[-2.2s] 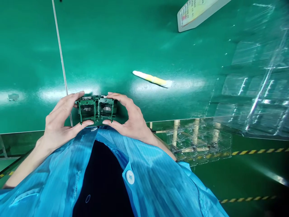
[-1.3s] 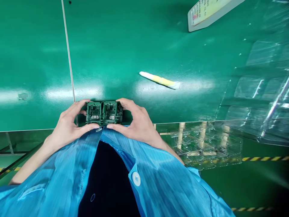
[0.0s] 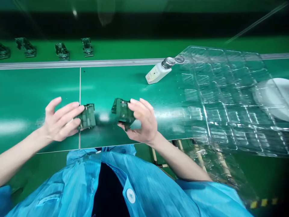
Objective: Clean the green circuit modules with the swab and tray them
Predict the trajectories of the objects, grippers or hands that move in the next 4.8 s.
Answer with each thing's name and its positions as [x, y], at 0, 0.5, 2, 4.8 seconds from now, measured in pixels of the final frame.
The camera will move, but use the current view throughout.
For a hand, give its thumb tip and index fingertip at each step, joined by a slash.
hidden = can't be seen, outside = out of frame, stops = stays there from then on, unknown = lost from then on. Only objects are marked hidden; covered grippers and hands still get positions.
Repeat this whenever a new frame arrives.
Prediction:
green circuit module: [87, 117] [79, 108] [205, 138] [205, 138]
green circuit module: [123, 112] [111, 108] [116, 122] [199, 116]
left hand: [84, 127]/[76, 118] [68, 100]/[86, 102] [84, 124]/[80, 106] unknown
right hand: [117, 126]/[121, 114] [121, 101]/[109, 103] [113, 128]/[117, 111] [273, 123]/[231, 119]

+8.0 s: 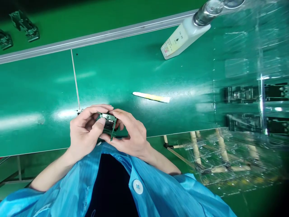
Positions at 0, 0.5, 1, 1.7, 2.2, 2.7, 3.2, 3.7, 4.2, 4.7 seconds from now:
green circuit module: [81, 112] [81, 112] [84, 119] [75, 129] [80, 126] [84, 124] [82, 119] [79, 118] [83, 118] [84, 122]
green circuit module: [107, 124] [114, 112] [105, 119] [96, 127] [108, 122] [109, 122] [106, 121] [105, 121] [105, 121] [107, 117]
left hand: [105, 114]/[107, 113] [84, 128]/[74, 102] [94, 130]/[88, 112] [90, 138]/[85, 115] [97, 137]/[83, 111] [97, 139]/[87, 113] [97, 137]/[82, 109] [96, 136]/[84, 110] [96, 133]/[85, 110] unknown
right hand: [98, 133]/[108, 110] [109, 120]/[114, 101] [98, 127]/[102, 107] [96, 133]/[96, 116] [100, 135]/[106, 108] [103, 136]/[106, 108] [103, 132]/[103, 105] [103, 131]/[102, 105] [103, 129]/[101, 106] [139, 106]/[142, 92]

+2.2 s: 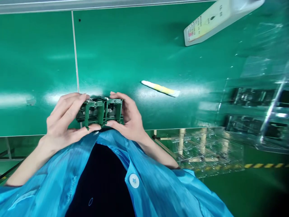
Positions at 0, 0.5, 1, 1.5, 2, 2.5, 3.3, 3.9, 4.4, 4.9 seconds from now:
green circuit module: [93, 113] [98, 110] [91, 102] [86, 101] [89, 102] [88, 107] [88, 113] stops
green circuit module: [114, 110] [115, 110] [112, 109] [110, 109] [110, 109] [112, 105] stops
yellow and white swab: [160, 89] [160, 89] [160, 89] [160, 89] [160, 89] [160, 89] [116, 122] [110, 121] [111, 123] [112, 123]
left hand: [100, 126]/[88, 94] [100, 128]/[94, 97] [99, 125]/[85, 91] [99, 124]/[87, 94] [98, 121]/[87, 94] unknown
right hand: [105, 124]/[113, 94] [108, 125]/[113, 93] [107, 121]/[111, 89] [107, 120]/[109, 90] [107, 117]/[108, 92] [149, 95]/[155, 80] [119, 124]/[114, 122] [109, 123]/[107, 121] [113, 126]/[111, 122] [114, 124]/[112, 122]

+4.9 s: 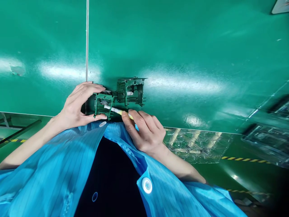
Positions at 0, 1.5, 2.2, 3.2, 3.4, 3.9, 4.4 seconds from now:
green circuit module: [103, 104] [100, 102] [106, 104] [110, 104] [112, 103] hidden hidden
green circuit module: [131, 92] [131, 92] [130, 107] [137, 109] [143, 108] [166, 103] [167, 96]
yellow and white swab: [125, 115] [194, 96] stops
left hand: [109, 117]/[105, 93] [103, 114]/[102, 89] [110, 120]/[107, 86] [113, 118]/[111, 85] [112, 117]/[110, 82] unknown
right hand: [127, 116]/[124, 113] [126, 103]/[136, 67] [126, 118]/[139, 87] [129, 121]/[144, 90] [129, 123]/[149, 91] [175, 131]/[170, 138] [154, 126]/[164, 132]

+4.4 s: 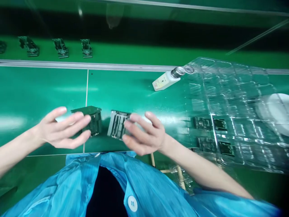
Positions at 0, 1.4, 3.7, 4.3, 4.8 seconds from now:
green circuit module: hidden hidden [216, 134] [244, 130] [244, 130]
green circuit module: [119, 125] [112, 122] [221, 144] [281, 155] hidden
right hand: [118, 139]/[117, 137] [103, 132]/[116, 114] [248, 141]/[215, 125] [263, 139]/[278, 141] [176, 112]/[176, 109]

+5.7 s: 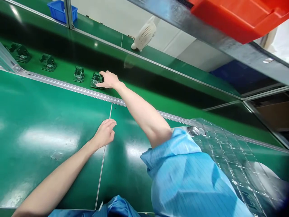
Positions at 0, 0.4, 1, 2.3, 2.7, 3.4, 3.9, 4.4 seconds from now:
green circuit module: [96, 80] [119, 151] [109, 177] [116, 179] hidden hidden [117, 179] [105, 178]
green circuit module: [102, 79] [134, 155] [135, 182] [145, 188] [173, 210] [164, 205] [153, 189] [141, 192]
left hand: [113, 127]/[116, 123] [109, 125]/[111, 120] [107, 176]/[110, 160] [114, 174]/[116, 164] [146, 191]/[152, 181] [140, 182]/[142, 177] [110, 199]/[111, 160] [109, 193]/[107, 165]
right hand: [97, 82]/[100, 73] [125, 155]/[126, 137] [118, 187]/[130, 164] [124, 189]/[135, 167] [135, 201]/[148, 181] [133, 198]/[143, 180] [134, 191]/[140, 168] [122, 193]/[130, 167]

